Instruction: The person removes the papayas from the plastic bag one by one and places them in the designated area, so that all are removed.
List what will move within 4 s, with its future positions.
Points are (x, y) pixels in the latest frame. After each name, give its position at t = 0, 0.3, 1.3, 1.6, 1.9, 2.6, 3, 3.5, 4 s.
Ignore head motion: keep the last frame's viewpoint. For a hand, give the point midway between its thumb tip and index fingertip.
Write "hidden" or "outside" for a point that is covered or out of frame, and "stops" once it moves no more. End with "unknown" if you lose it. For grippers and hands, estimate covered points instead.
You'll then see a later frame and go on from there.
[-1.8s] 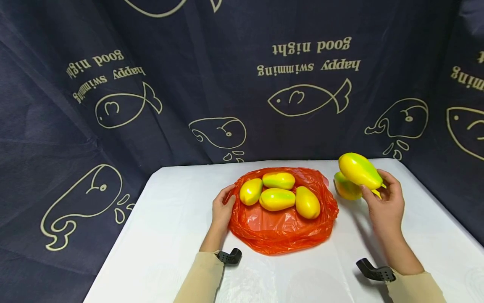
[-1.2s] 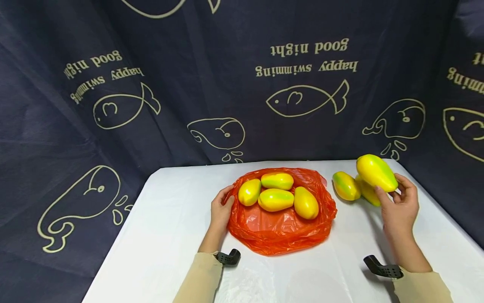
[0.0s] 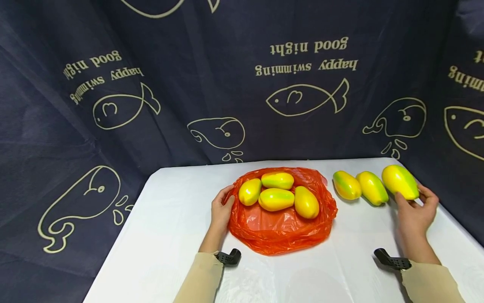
yellow-green papaya: (400, 183) (400, 184) (395, 191) (396, 192) stops
right hand: (412, 191) (411, 192) (407, 195) (407, 196) (406, 196) (408, 196) (410, 191) (395, 175) (365, 171)

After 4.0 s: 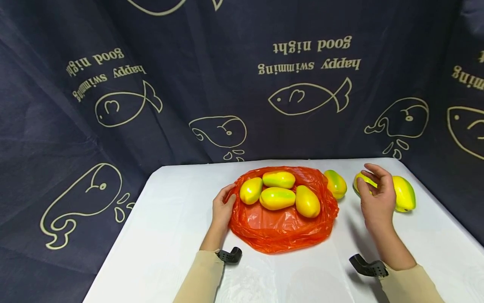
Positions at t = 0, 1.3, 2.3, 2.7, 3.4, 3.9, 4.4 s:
yellow papaya: (308, 202) (308, 202) (307, 201) (307, 201) (308, 201) (310, 198) (316, 196)
right hand: (367, 171) (317, 193) (307, 199) (307, 200) (310, 201) (313, 199) (320, 197)

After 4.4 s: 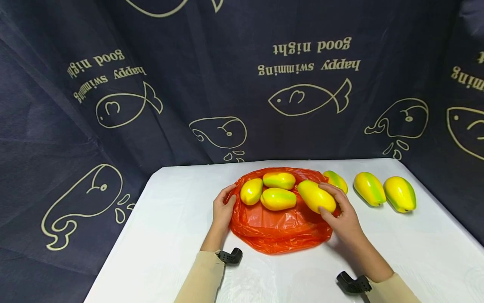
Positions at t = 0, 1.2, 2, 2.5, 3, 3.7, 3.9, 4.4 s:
yellow papaya: (316, 197) (355, 197) (370, 208) (372, 211) stops
right hand: (321, 198) (363, 199) (378, 206) (382, 209) (385, 208) (382, 208) stops

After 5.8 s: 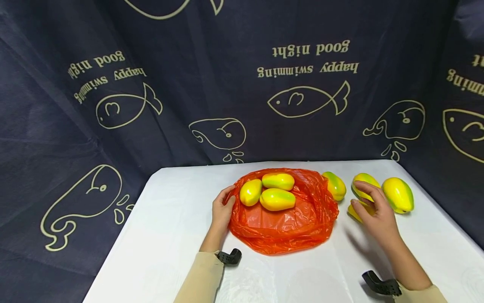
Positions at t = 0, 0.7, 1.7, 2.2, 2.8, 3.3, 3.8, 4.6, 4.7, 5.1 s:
left hand: (235, 192) (235, 191) (235, 191) (235, 190) (240, 185) (255, 186) (255, 190) (252, 192) (252, 192) (249, 189)
right hand: (356, 193) (331, 190) (320, 189) stops

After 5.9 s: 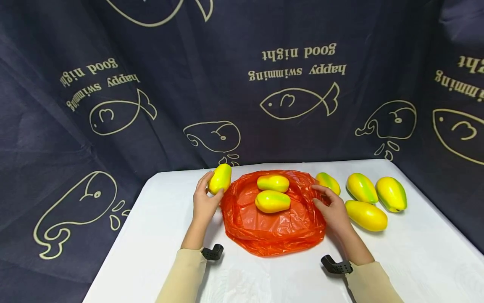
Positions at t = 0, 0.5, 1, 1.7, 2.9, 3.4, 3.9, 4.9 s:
yellow-green papaya: (220, 179) (210, 185) (210, 190) (210, 192) (204, 191) stops
left hand: (218, 180) (208, 186) (207, 191) (207, 192) (202, 191) (209, 180) (231, 177) (262, 192)

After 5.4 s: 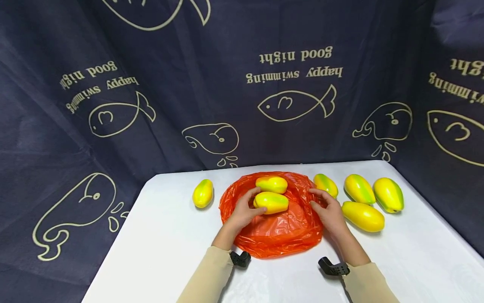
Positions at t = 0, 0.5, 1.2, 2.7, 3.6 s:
yellow-green papaya: (271, 203) (271, 202) (270, 203) (231, 182) (200, 178)
left hand: (265, 199) (265, 200) (264, 201) (225, 186) (193, 184)

